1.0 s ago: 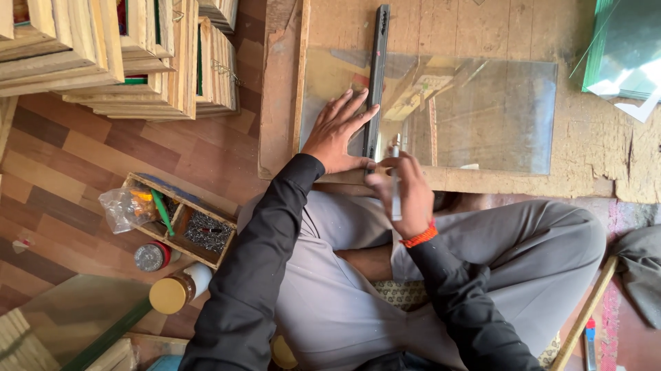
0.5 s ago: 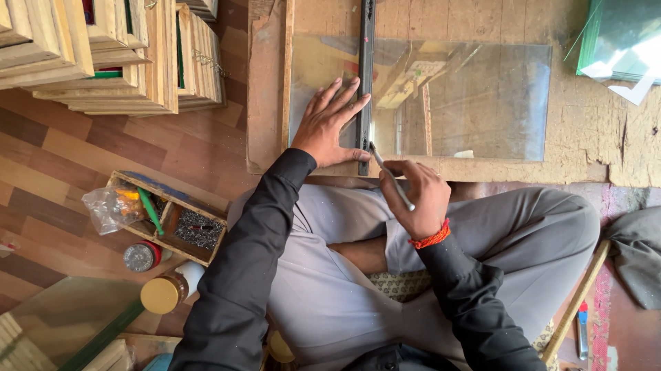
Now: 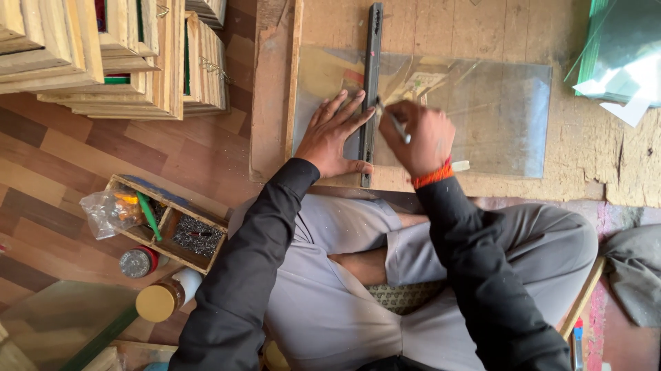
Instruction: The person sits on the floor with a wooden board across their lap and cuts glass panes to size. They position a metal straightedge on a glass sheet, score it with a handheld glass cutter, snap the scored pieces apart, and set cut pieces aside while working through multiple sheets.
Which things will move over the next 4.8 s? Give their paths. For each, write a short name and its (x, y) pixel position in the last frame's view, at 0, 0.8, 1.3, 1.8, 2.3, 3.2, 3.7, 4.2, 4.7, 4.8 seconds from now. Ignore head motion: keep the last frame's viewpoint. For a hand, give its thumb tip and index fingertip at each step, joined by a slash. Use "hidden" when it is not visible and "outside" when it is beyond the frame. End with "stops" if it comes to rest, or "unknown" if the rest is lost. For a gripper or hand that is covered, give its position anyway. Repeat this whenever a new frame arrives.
dark metal straightedge: (371, 93) (371, 93) (371, 93) (380, 103) (415, 100) stops
silver handheld glass cutter: (393, 121) (392, 41) (388, 180) (393, 185) (402, 192) (411, 174) (545, 163) outside (566, 133) (498, 150)
long clear glass sheet: (413, 113) (413, 113) (413, 113) (413, 113) (413, 122) (428, 121) (419, 120) (393, 113) stops
small clear glass pane: hidden hidden hidden hidden hidden (336, 119) (518, 103) (654, 71) (628, 75) (628, 75)
left hand: (374, 175)/(374, 107) (372, 172)/(373, 108) (374, 173)/(373, 108) (381, 168)/(376, 107) (376, 201)/(381, 145) (380, 195)/(382, 168) (412, 205)/(416, 163) (342, 172)/(336, 140) (342, 163)/(328, 132) (341, 163)/(328, 132)
right hand: (382, 118)/(388, 110) (385, 43)/(393, 43) (374, 175)/(379, 174) (377, 188)/(394, 173) (387, 201)/(396, 186) (386, 171)/(403, 162) (511, 153)/(534, 148) outside (541, 125)/(562, 116) (480, 146)/(489, 134)

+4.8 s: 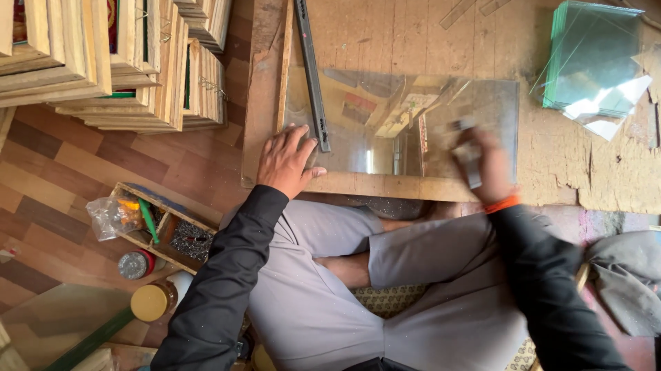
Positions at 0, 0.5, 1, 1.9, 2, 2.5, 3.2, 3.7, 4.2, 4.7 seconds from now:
dark metal straightedge: (312, 70) (307, 75) (344, 94) (343, 102) (343, 101) (341, 96) (336, 87) (338, 89) (338, 95) (371, 112)
silver handheld glass cutter: (469, 157) (363, 171) (366, 166) (390, 196) (382, 198) (363, 172) (371, 86) (372, 78) (369, 182) (395, 176)
left hand: (324, 171)/(312, 142) (333, 138)/(322, 91) (350, 171)/(350, 119) (351, 183)/(352, 121) (351, 184)/(351, 121) (352, 184)/(352, 121) (351, 182)/(352, 118) (351, 182)/(353, 120) (353, 181)/(353, 120) (348, 199)/(357, 149)
right hand: (452, 153)/(459, 143) (362, 176)/(354, 160) (362, 179)/(360, 161) (379, 182)/(382, 179) (372, 189)/(373, 183) (355, 169)/(359, 164) (363, 82)/(367, 77) (359, 78)/(368, 76) (354, 172)/(358, 172) (384, 174)/(393, 164)

